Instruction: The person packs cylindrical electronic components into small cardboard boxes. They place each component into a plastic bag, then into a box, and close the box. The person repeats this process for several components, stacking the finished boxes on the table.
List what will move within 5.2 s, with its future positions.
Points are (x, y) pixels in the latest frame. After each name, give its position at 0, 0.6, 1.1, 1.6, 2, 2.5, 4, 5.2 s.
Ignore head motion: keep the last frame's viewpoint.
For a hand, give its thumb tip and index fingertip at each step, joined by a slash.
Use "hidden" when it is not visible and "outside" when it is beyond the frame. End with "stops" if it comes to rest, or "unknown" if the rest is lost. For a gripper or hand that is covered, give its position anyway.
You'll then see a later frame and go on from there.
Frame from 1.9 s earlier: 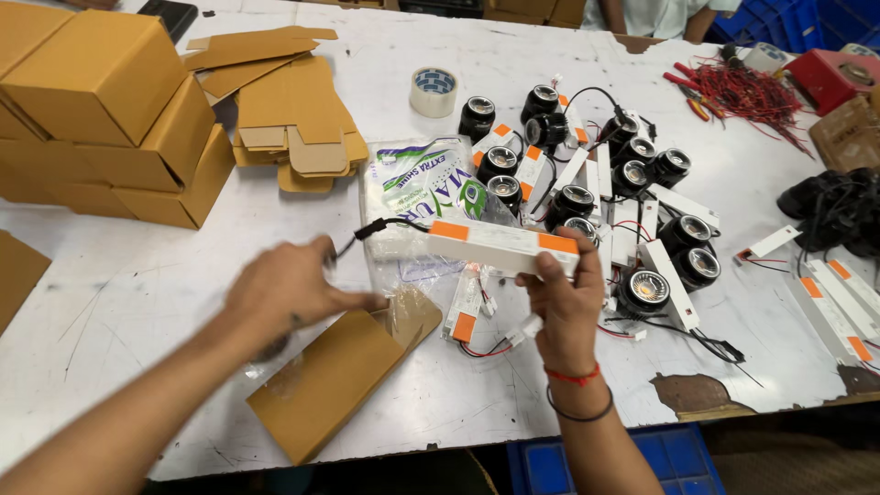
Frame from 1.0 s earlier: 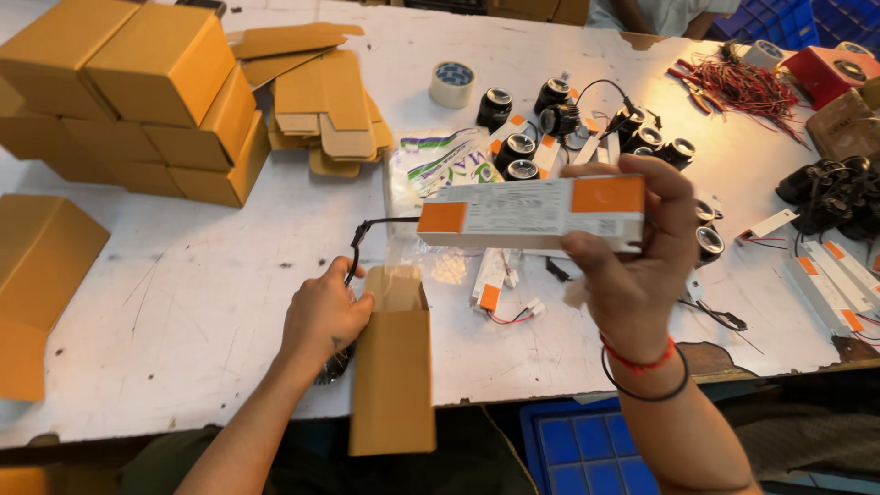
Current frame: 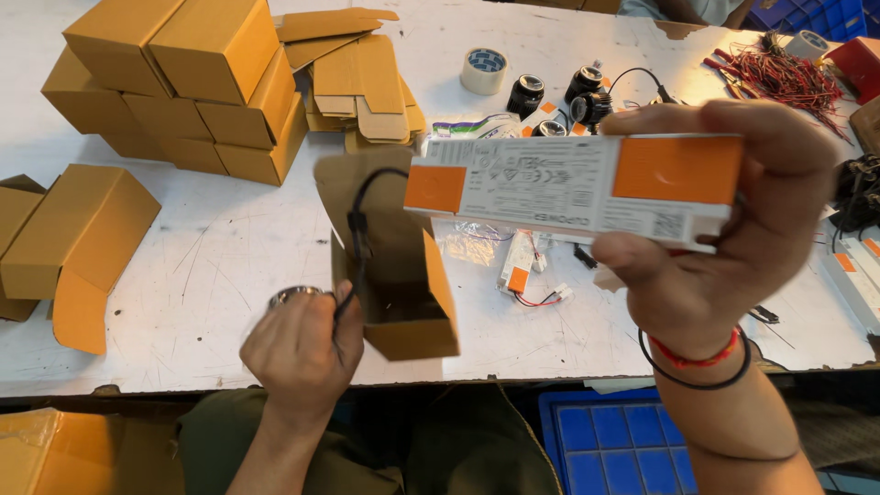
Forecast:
white and orange LED driver: (571, 186) (443, 234) (426, 295) (442, 347) (482, 349) (492, 168) hidden (455, 242)
black cylindrical light in a clear bag: (296, 302) hidden hidden hidden hidden hidden (414, 306) (450, 322)
small brown cardboard box: (399, 289) (405, 281) (447, 433) (444, 442) (458, 440) (420, 252) (440, 255) (435, 240)
left hand: (348, 285)/(329, 317) (379, 286)/(358, 309) (410, 335)/(347, 339) (454, 449)/(405, 410) (416, 440)/(399, 392) (390, 250)/(353, 206) (424, 237)/(428, 213) (395, 241)/(378, 209)
right hand: (592, 230)/(717, 117) (433, 270)/(437, 187) (425, 334)/(408, 273) (465, 336)/(478, 306) (528, 342)/(525, 284) (531, 148)/(573, 107) (435, 269)/(439, 246) (433, 360)/(465, 274)

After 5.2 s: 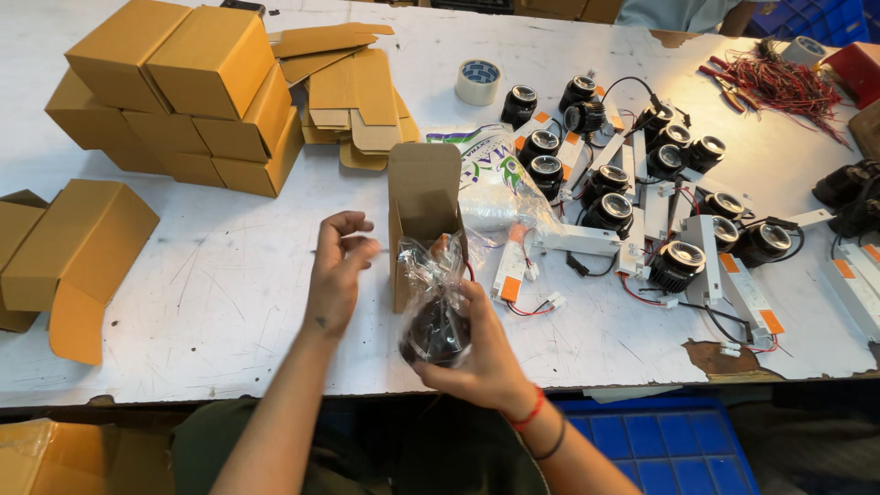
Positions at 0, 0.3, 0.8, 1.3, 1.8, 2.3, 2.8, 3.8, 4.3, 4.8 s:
white and orange LED driver: (443, 249) hidden hidden hidden hidden hidden hidden hidden (486, 249) hidden
black cylindrical light in a clear bag: (439, 330) (458, 302) (447, 226) (457, 227) (417, 236) (414, 239) (414, 250) (435, 248) (453, 270) (449, 266)
small brown cardboard box: (424, 247) (408, 262) (421, 275) (422, 270) (421, 287) (430, 283) (426, 285) (430, 288) (449, 296) (438, 299)
left hand: (383, 249)/(366, 217) (423, 290)/(392, 213) (436, 298)/(398, 227) (445, 276)/(384, 208) (394, 250)/(383, 218) (415, 263)/(393, 214) (424, 278)/(394, 203) (423, 279)/(411, 215) (456, 318)/(417, 237) (455, 316)/(399, 209)
right hand: (422, 369)/(454, 281) (457, 339)/(474, 244) (430, 256)/(492, 180) (449, 236)/(486, 191) (412, 260)/(437, 240) (443, 268)/(433, 256) (441, 287)/(442, 273) (470, 273)/(479, 259) (510, 219)/(485, 212) (464, 275)/(455, 243)

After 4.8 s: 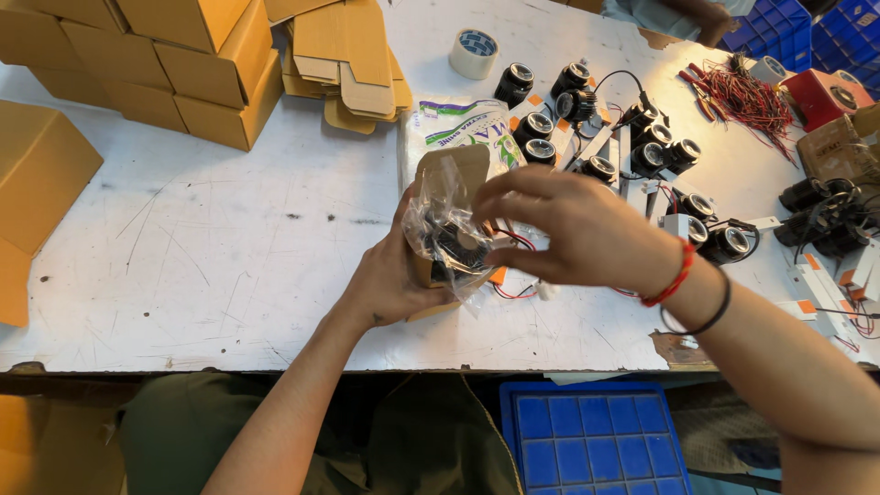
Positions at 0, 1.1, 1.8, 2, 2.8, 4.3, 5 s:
black cylindrical light in a clear bag: (455, 247) (450, 260) (450, 258) (435, 247) (454, 257) hidden hidden
small brown cardboard box: (443, 281) (458, 275) (461, 268) (451, 266) (456, 271) (451, 282) (453, 280)
left hand: (457, 299)/(408, 180) (454, 302)/(415, 183) (455, 296)/(415, 187) (456, 300)/(418, 191) (401, 225)/(423, 197) (473, 300)/(464, 243) (451, 293)/(463, 248)
right hand: (492, 260)/(483, 224) (557, 264)/(577, 246) (498, 307)/(506, 278) (464, 266)/(455, 245) (534, 221)/(511, 216) (474, 298)/(478, 262) (472, 301)/(470, 286)

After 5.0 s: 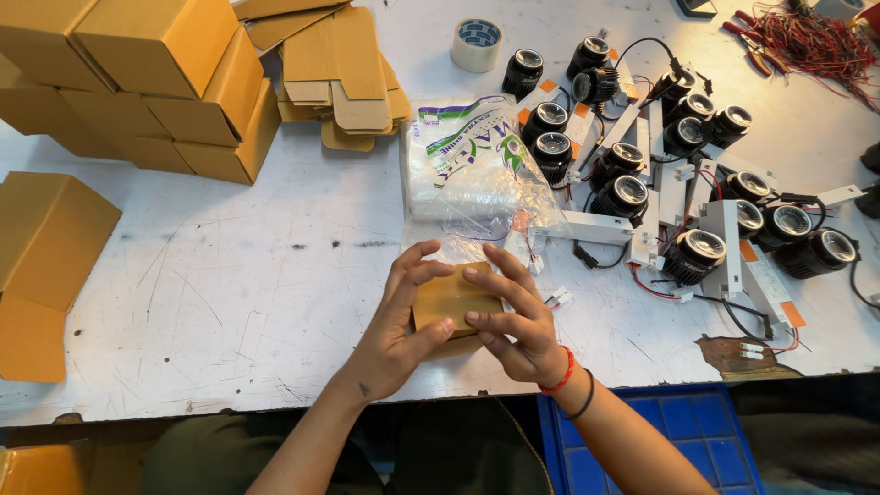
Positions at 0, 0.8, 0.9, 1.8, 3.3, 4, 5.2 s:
small brown cardboard box: (455, 305) (435, 277) (434, 275) (445, 261) outside outside outside
open cardboard box with a protruding flap: (48, 245) (48, 245) (48, 245) (48, 245) (48, 245) (400, 257) (364, 244)
open brown cardboard box: hidden hidden hidden outside outside (341, 272) (269, 255)
stack of closed cardboard boxes: (135, 85) (135, 85) (135, 85) (135, 85) (135, 85) (135, 85) (127, 69)
left hand: (448, 326)/(458, 275) (403, 280)/(407, 221) (399, 273)/(392, 212) (449, 316)/(399, 237) outside (329, 213)/(299, 189) outside/(2, 136)
right hand: (474, 331)/(468, 318) (502, 217)/(452, 222) (580, 191)/(499, 165) (485, 208)/(469, 198) (415, 287)/(420, 288) (356, 329)/(350, 289) (265, 32)/(248, 71)

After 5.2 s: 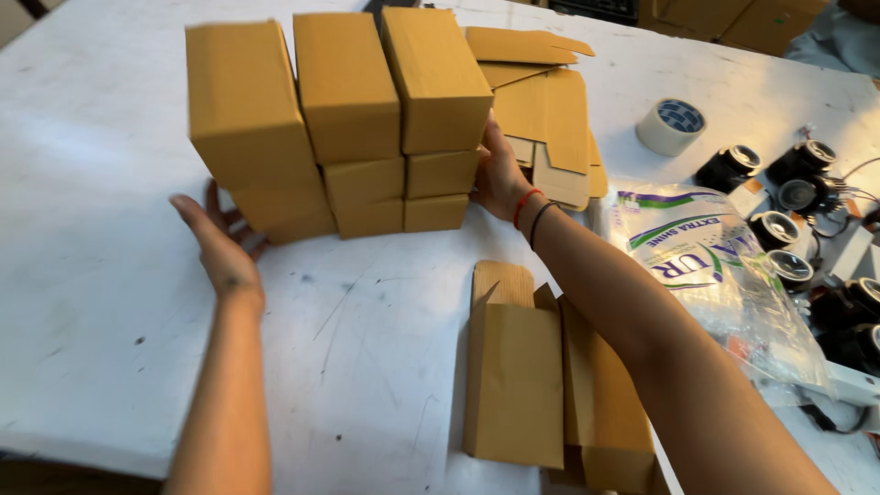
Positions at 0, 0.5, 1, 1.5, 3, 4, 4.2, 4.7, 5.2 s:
small brown cardboard box: (247, 103) (117, 382) (99, 377) (98, 381) hidden hidden hidden hidden hidden
open cardboard box with a protruding flap: (612, 399) (612, 399) (612, 399) (612, 399) (472, 291) (443, 288) stops
stack of closed cardboard boxes: (355, 138) (235, 264) (211, 256) (208, 263) (359, 343) stops
left hand: (185, 202)/(223, 187) outside/(173, 450) outside/(22, 388) outside/(65, 368) (516, 384)/(539, 322) (728, 414)/(706, 349) (718, 371)/(707, 314) (688, 335)/(676, 285) (658, 353)/(648, 314)
right hand: (493, 115)/(446, 141) (368, 147)/(340, 164) (382, 183)/(351, 195) (359, 191)/(353, 194) (722, 483)/(716, 460) (657, 319)/(659, 303) (664, 316)/(667, 298) (644, 373)/(647, 366) (720, 351)/(731, 330)

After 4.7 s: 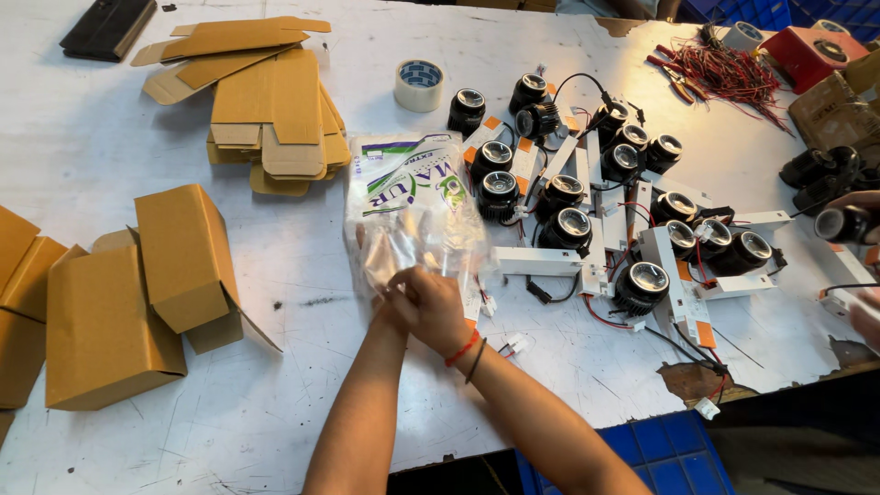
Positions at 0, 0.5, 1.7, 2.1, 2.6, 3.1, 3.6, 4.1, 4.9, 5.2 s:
printed pack of plastic bags: (413, 199) (418, 205) hidden (448, 223) (392, 196) (401, 194) stops
small clear plastic bag: hidden hidden (482, 305) (489, 309) (520, 339) (513, 333) (299, 367) (291, 386) (339, 402) (326, 401)
left hand: (431, 253)/(411, 212) (415, 275)/(403, 244) (413, 311)/(411, 288) (414, 259)/(401, 244) (414, 207)/(400, 193) (406, 261)/(415, 266) (271, 369)/(250, 413) (325, 354)/(320, 344) (343, 381)/(324, 356) (335, 369)/(316, 342)
right hand: (392, 294)/(396, 287) (443, 257)/(445, 237) (484, 320)/(496, 308) (509, 328)/(515, 316) (573, 307)/(567, 314) (570, 300)/(554, 315) (407, 325)/(428, 290) (342, 357)/(330, 347) (356, 344)/(350, 334) (366, 359)/(353, 344)

